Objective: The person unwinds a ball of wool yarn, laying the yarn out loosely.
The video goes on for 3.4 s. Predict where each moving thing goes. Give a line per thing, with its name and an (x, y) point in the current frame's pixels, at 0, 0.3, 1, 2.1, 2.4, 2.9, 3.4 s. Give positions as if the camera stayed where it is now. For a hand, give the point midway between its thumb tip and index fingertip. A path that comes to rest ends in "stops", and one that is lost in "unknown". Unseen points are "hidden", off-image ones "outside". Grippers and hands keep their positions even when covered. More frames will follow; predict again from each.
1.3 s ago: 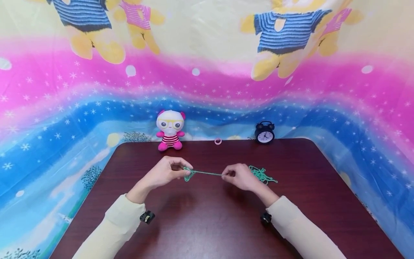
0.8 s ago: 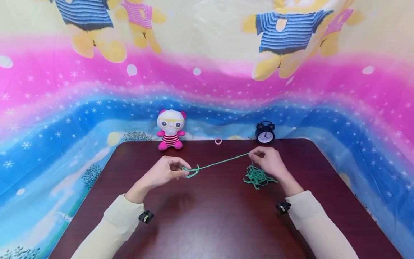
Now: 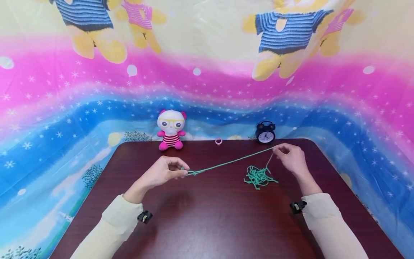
right hand: (276, 149) (275, 158) (259, 167) (218, 184) (221, 186) (243, 167) (255, 156)

